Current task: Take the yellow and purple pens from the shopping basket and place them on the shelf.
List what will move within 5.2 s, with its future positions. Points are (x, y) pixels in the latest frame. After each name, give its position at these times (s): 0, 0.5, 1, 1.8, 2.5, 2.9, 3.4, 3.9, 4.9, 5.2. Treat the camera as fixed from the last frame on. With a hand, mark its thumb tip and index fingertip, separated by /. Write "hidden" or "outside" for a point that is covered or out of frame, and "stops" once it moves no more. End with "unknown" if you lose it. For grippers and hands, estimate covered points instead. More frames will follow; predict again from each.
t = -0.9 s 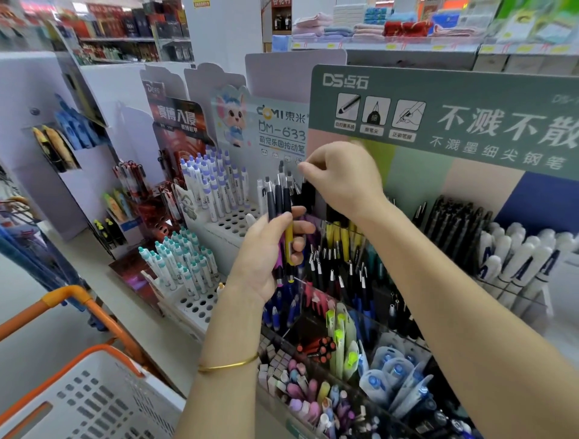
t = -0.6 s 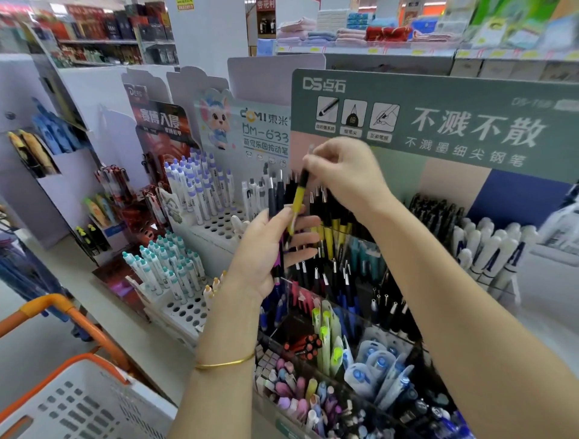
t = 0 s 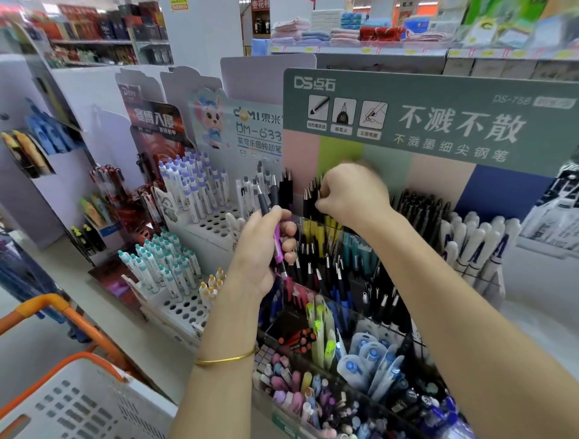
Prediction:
yellow pen with black cap: (329, 222) (319, 229) (319, 229) (319, 229) (319, 229) (319, 229) hidden hidden hidden hidden
purple pen with black cap: (276, 217) (280, 214) (297, 161) (285, 216) (285, 216) (285, 216) hidden hidden hidden hidden
purple pen with black cap: (273, 231) (272, 228) (245, 229) (277, 213) (296, 205) (293, 219) hidden hidden hidden hidden
orange cart with white shopping basket: (86, 416) (86, 416) (86, 416) (86, 416) (86, 416) (86, 416) (86, 416) outside outside outside
left hand: (280, 208)/(289, 215) (279, 199)/(295, 206) (250, 208)/(260, 206) (283, 205)/(289, 193) (270, 221)/(269, 207) (269, 236)/(269, 219) (165, 432)/(164, 420) outside outside outside
right hand: (323, 194)/(333, 199) (280, 178)/(285, 188) (304, 120)/(305, 125) (266, 175)/(285, 187) (284, 180)/(296, 182) (290, 178)/(290, 177) (186, 438)/(182, 423) outside (14, 430)/(31, 416) outside/(3, 372)

